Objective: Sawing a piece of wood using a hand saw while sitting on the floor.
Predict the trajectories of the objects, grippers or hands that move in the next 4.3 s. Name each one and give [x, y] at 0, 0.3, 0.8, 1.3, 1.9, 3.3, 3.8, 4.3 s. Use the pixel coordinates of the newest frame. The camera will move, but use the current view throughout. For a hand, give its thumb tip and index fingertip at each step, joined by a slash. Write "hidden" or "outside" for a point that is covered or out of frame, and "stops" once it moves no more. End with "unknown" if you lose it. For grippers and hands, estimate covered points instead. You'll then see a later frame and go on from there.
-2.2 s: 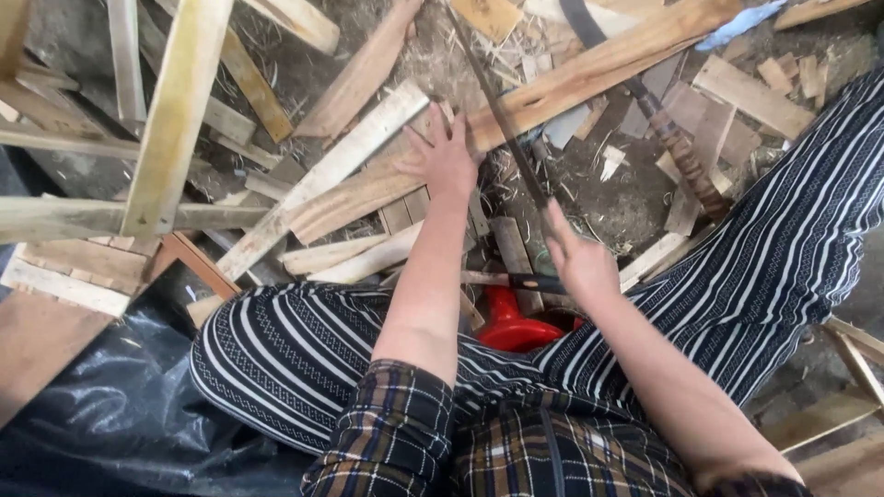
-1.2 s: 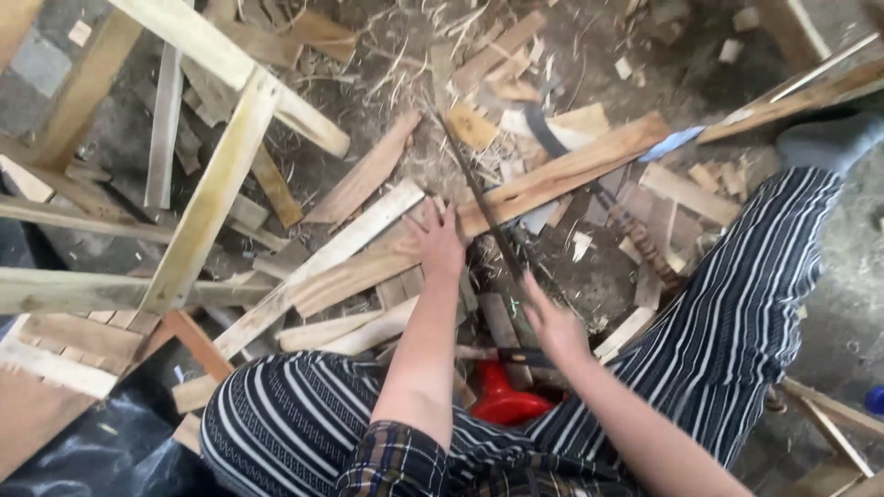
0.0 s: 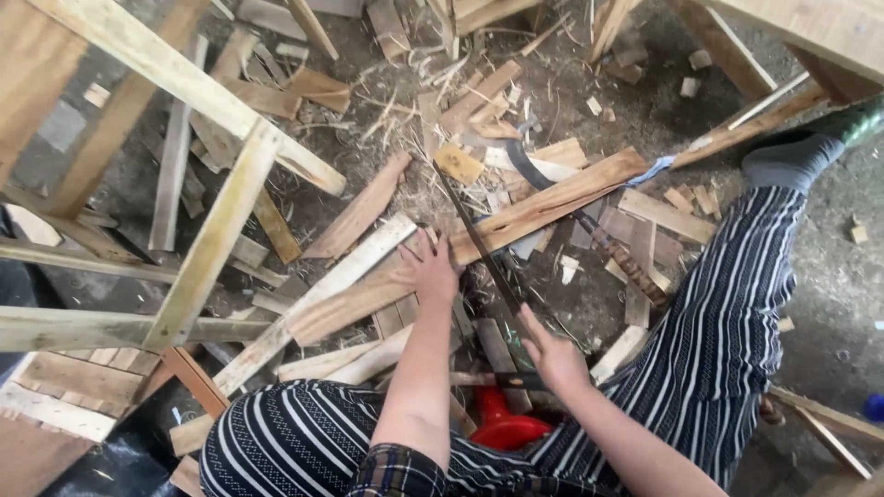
hand saw: [490, 264] [459, 207] [462, 206] [493, 249] [493, 240] [472, 200] [496, 240] [508, 243]
long reddish-brown wooden plank: [470, 244] [468, 241] [470, 238] [481, 231] [494, 218] [495, 218] [487, 237] [491, 231]
left hand: [457, 264]/[442, 235] [461, 264]/[443, 234] [458, 262]/[443, 233] [453, 254]/[446, 226] [452, 256]/[448, 219] [458, 251]/[451, 220] [446, 240]/[449, 237] [456, 239]/[458, 240]
right hand: [525, 345]/[522, 307] [490, 277]/[485, 243] [497, 284]/[496, 250] [528, 332]/[527, 292] [530, 324]/[529, 284] [503, 277]/[498, 239] [540, 335]/[541, 298] [545, 340]/[549, 304]

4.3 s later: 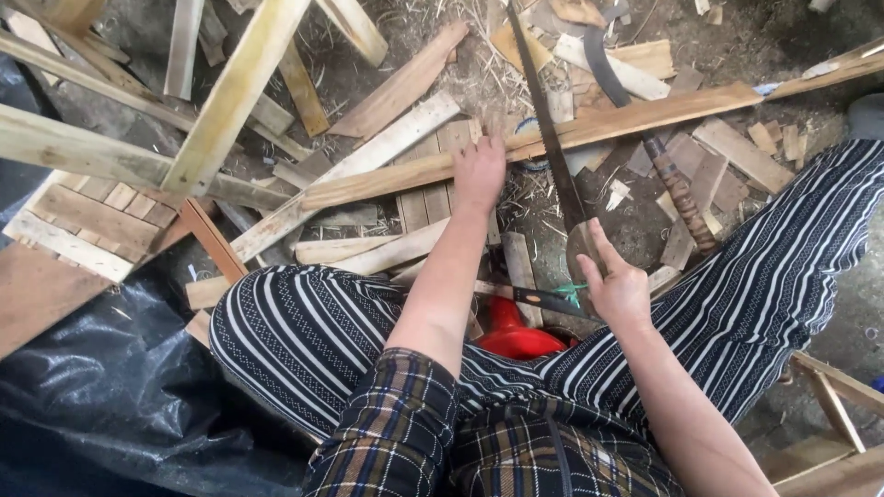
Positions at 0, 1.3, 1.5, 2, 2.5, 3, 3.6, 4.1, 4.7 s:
hand saw: [554, 152] [537, 171] [535, 165] [539, 149] [533, 145] [532, 160] [552, 148] [552, 151] [545, 154]
long reddish-brown wooden plank: [532, 142] [526, 150] [527, 149] [527, 140] [521, 136] [527, 143] [531, 161] [540, 166] [528, 159]
left hand: [492, 147]/[493, 149] [484, 158]/[486, 142] [485, 155]/[486, 147] [491, 173]/[483, 151] [486, 167]/[474, 142] [485, 157]/[479, 150] [490, 149]/[490, 158] [502, 164]/[500, 168] [509, 159]/[516, 157]
right hand: [574, 260]/[587, 222] [558, 262]/[566, 227] [556, 260]/[563, 222] [567, 226]/[572, 190] [566, 233]/[570, 198] [562, 248]/[565, 208] [572, 244]/[587, 208] [570, 243]/[585, 210] [564, 245]/[579, 210]

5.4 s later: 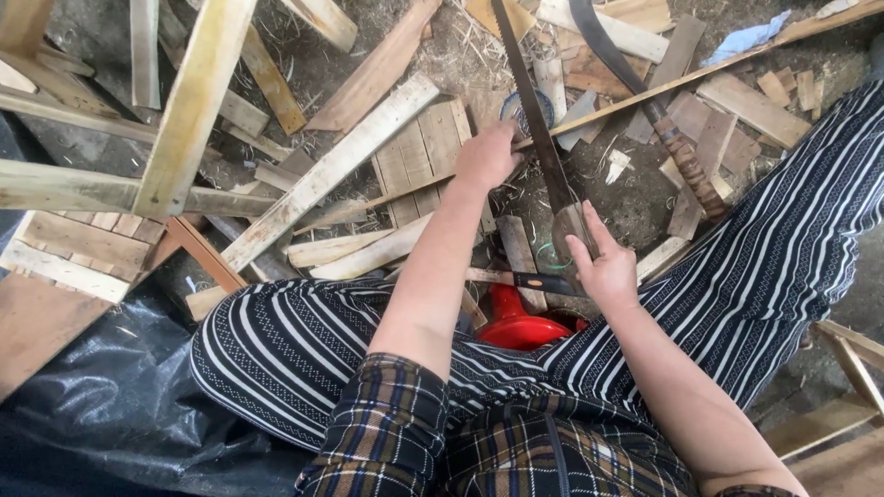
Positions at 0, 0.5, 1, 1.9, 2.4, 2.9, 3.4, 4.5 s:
hand saw: [543, 142] [547, 147] [537, 155] [531, 150] [528, 141] [521, 120] [519, 121] [514, 110]
left hand: [517, 157]/[515, 144] [508, 177]/[497, 129] [494, 152]/[497, 128] [487, 148]/[496, 127] stops
right hand: [567, 241]/[582, 203] [569, 245]/[585, 206] [562, 247]/[570, 211] [555, 247]/[562, 204] [551, 235]/[556, 193] [546, 214]/[552, 172] [544, 213]/[550, 168] [544, 206]/[546, 161]

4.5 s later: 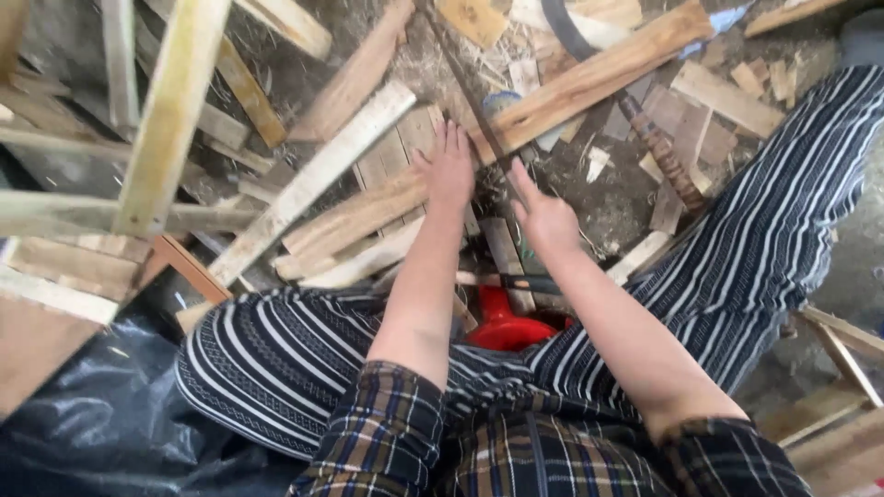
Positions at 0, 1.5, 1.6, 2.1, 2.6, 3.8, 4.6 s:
hand saw: [479, 115] [491, 139] [477, 111] [478, 107] [514, 174] [537, 186] [543, 204]
left hand: [454, 153]/[462, 131] [455, 154]/[460, 128] [454, 157]/[459, 129] [452, 154]/[458, 125] [453, 147]/[456, 119] [465, 142]/[463, 150] [482, 170]/[463, 130]
right hand: [516, 207]/[515, 162] [526, 225]/[529, 182] [510, 199]/[509, 154] [512, 200]/[510, 155] [556, 266]/[552, 218] [595, 287]/[592, 233] [601, 300]/[600, 250]

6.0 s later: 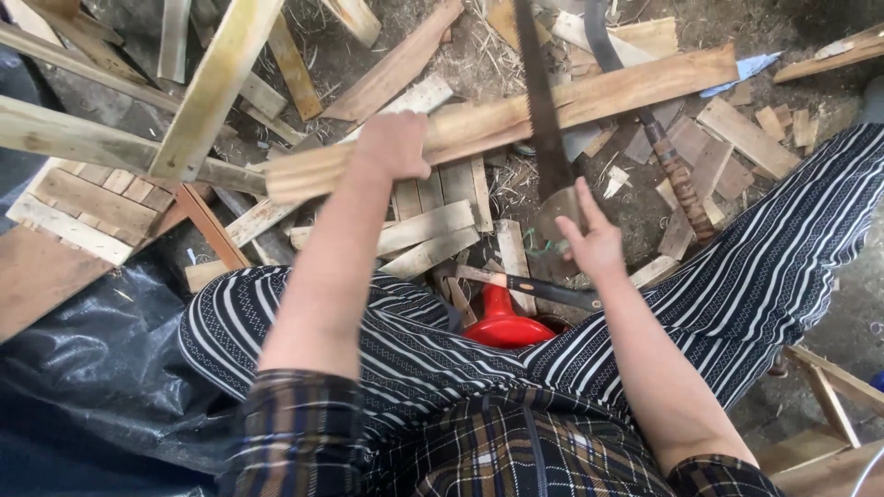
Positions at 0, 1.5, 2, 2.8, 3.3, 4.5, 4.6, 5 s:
hand saw: [546, 127] [575, 120] [537, 133] [531, 154] [513, 123] [509, 105] [517, 120] [513, 118]
long reddish-brown wooden plank: [504, 121] [513, 131] [511, 129] [518, 134] stops
left hand: [415, 169]/[411, 138] [438, 187]/[434, 185] [426, 187]/[423, 168] [420, 176]/[413, 159] [417, 175]/[413, 161] [434, 172]/[416, 161] stops
right hand: [561, 219]/[583, 177] [576, 214]/[600, 176] [563, 224]/[574, 186] [554, 242]/[561, 202] [535, 212]/[543, 171] [531, 195]/[535, 152] [534, 208]/[541, 165] [532, 205]/[539, 164]

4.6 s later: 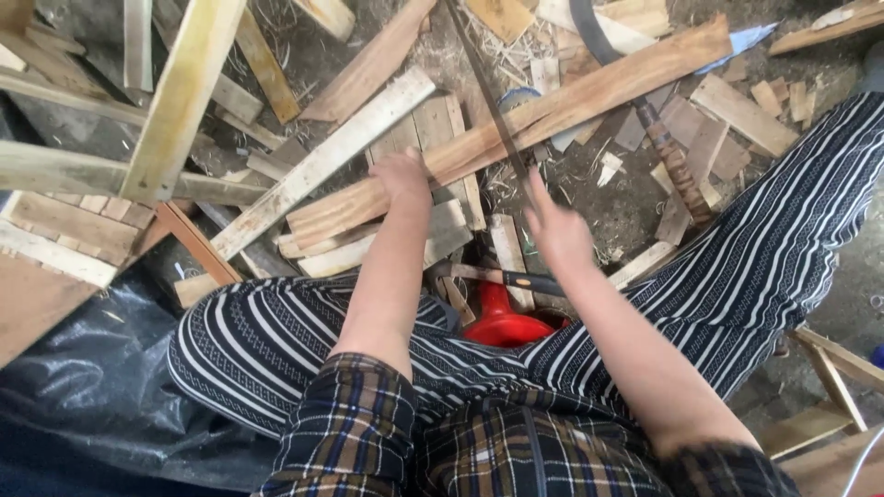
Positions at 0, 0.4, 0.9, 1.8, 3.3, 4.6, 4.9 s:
hand saw: [500, 121] [496, 120] [523, 158] [520, 137] [513, 135] [532, 156] [524, 143]
long reddish-brown wooden plank: [510, 133] [512, 131] [515, 128] [510, 121] [518, 131] [523, 119] [503, 109]
left hand: [421, 175]/[403, 166] [415, 177]/[406, 168] [422, 176]/[406, 163] [413, 162]/[401, 151] [417, 182]/[404, 155] [420, 170]/[413, 152] [410, 153]/[399, 138]
right hand: [525, 211]/[529, 167] [523, 207]/[527, 165] [552, 249]/[556, 205] [562, 234]/[567, 191] [544, 234]/[548, 190] [559, 253]/[564, 206] [561, 239]/[564, 192]

